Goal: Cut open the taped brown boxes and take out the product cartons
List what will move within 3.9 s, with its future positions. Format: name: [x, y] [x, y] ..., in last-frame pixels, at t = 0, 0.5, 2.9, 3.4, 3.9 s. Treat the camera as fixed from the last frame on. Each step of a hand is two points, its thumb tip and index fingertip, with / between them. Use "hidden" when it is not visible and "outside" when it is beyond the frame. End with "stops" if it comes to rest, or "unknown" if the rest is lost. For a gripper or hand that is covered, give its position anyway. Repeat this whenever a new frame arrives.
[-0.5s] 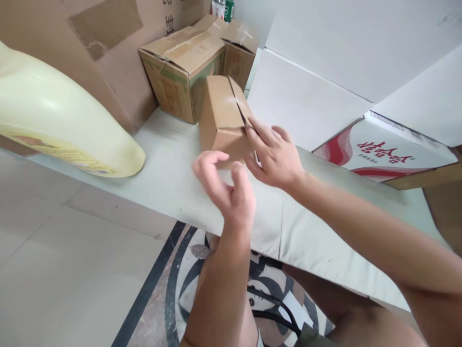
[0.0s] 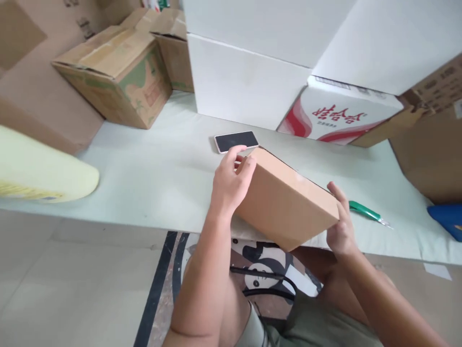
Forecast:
plain brown cardboard box: [285, 200] [327, 188] [370, 213] [368, 212] [364, 212]
green utility knife: [367, 212] [367, 212] hidden hidden [424, 227]
left hand: [255, 157]/[251, 151] [304, 170]/[293, 166] [359, 216]/[337, 199] [356, 213]/[332, 198] [362, 216]/[329, 197]

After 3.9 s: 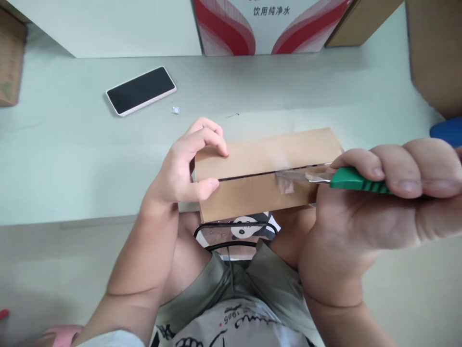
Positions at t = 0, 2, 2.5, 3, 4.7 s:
plain brown cardboard box: [266, 175] [252, 165] [278, 179] [291, 182] [264, 124]
green utility knife: [355, 180] [314, 151] stops
left hand: [232, 191]/[220, 161] [239, 172]/[223, 159] [258, 230]/[225, 203] [213, 243]/[210, 201] [226, 179]/[179, 66]
right hand: outside/[425, 167] [294, 161]/[297, 140] [436, 275]/[331, 221] [431, 262]/[367, 224] unknown

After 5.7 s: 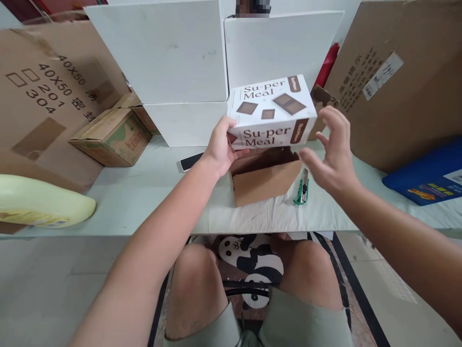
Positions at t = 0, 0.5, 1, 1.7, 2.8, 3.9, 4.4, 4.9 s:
plain brown cardboard box: [266, 177] [266, 177] [266, 177] [262, 171] [271, 164] hidden [323, 128] [301, 130]
white Su-per Meal carton: [271, 113] [255, 100] [285, 111] hidden [305, 125] [266, 125] hidden hidden
left hand: [239, 112]/[246, 126] [236, 93]/[239, 106] [236, 97]/[239, 104] [245, 165]/[237, 178] [243, 164]/[244, 169] [217, 167]/[219, 154] [228, 171]/[235, 171] [226, 168]/[233, 171]
right hand: [294, 151]/[306, 115] [277, 93]/[271, 101] [310, 115]/[305, 114] unknown

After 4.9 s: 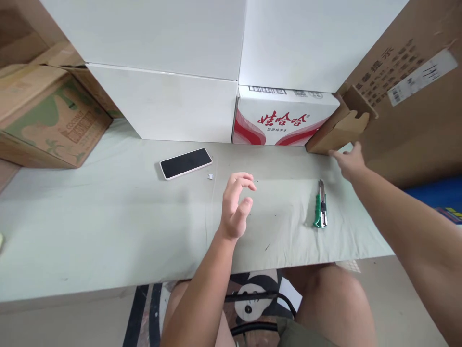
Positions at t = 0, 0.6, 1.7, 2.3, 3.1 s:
taped brown box with green print: [51, 118] [51, 118] [74, 118] [83, 123] [258, 206]
left hand: [252, 198]/[255, 195] [134, 203]/[152, 213] outside/[45, 244] outside/[52, 240] [181, 204]/[174, 200]
right hand: [329, 145]/[354, 134] [197, 162]/[198, 149] [61, 151]/[31, 129] [75, 156]/[63, 145] [303, 245]/[292, 212]

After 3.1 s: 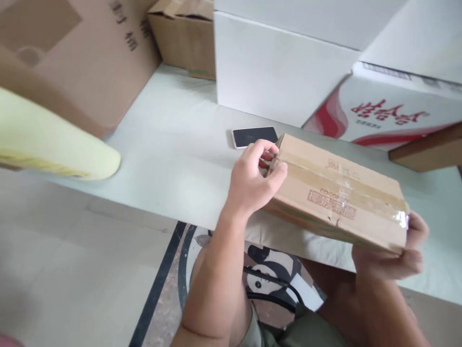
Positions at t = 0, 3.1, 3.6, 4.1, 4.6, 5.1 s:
taped brown box with green print: [336, 195] [323, 194] [320, 193] [317, 192] [311, 191] [320, 199]
green utility knife: [393, 221] [393, 221] [393, 221] [393, 221] [402, 214] outside
right hand: [403, 247]/[402, 210] outside/[432, 223] outside/[430, 224] outside/[423, 224] [386, 226]/[379, 216] outside

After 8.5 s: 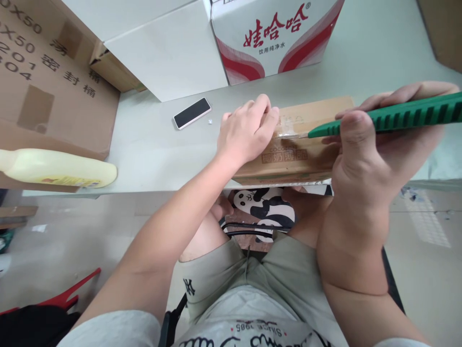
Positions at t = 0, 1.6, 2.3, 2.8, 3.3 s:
taped brown box with green print: [292, 143] [299, 143] [282, 141] [295, 142] [292, 147]
green utility knife: [383, 119] hidden [358, 124] [365, 118] [365, 118]
left hand: [273, 106]/[273, 121] [267, 103]/[269, 109] [240, 154]/[236, 134] [235, 178]/[230, 168] [209, 168]/[237, 177]

